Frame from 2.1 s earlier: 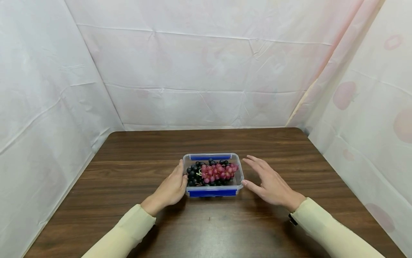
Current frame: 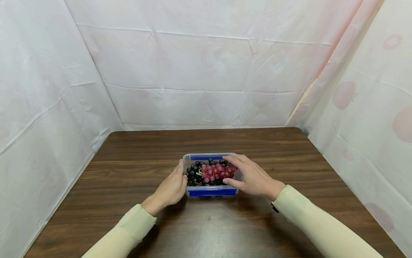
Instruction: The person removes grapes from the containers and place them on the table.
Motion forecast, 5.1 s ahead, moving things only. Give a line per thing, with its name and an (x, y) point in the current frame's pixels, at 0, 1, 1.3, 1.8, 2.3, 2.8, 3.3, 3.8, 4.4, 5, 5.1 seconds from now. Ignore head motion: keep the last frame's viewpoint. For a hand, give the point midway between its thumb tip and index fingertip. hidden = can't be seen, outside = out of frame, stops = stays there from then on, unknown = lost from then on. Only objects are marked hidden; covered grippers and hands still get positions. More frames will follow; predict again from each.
bunch of red grapes: (218, 172) (218, 172) (218, 172) (218, 172) (218, 172) (218, 172) (217, 173) (216, 171) (217, 165) (221, 160) (221, 159)
right hand: (223, 170) (218, 172) (216, 171) (214, 172) (212, 173) (210, 174) (211, 174) (212, 173) (212, 166) (216, 162) (217, 161)

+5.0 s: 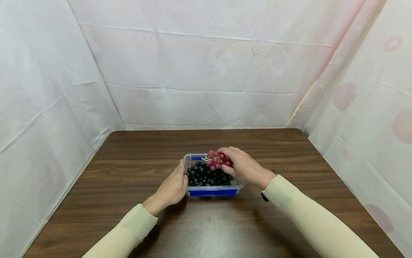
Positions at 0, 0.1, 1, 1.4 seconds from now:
bunch of red grapes: (221, 160) (222, 159) (230, 153) (233, 151)
right hand: (217, 162) (218, 161) (227, 155) (230, 153)

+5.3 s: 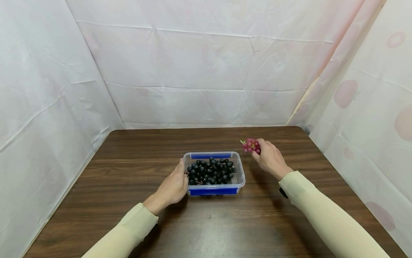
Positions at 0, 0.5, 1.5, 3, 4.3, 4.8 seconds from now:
bunch of red grapes: (254, 147) (253, 149) (252, 152) (252, 157) stops
right hand: (255, 148) (256, 151) (255, 154) (254, 160) (252, 158) (251, 156)

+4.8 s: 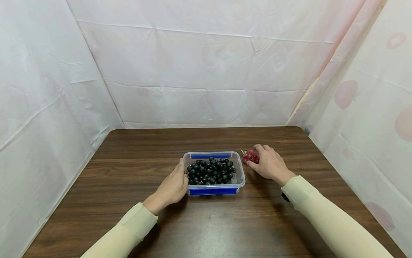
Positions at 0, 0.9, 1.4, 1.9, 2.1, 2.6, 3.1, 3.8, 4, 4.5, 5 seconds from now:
right hand: (251, 156) (243, 153) (237, 155) (232, 158) (230, 158) (227, 159) (224, 161) (222, 161) (222, 162) (219, 162) (217, 162)

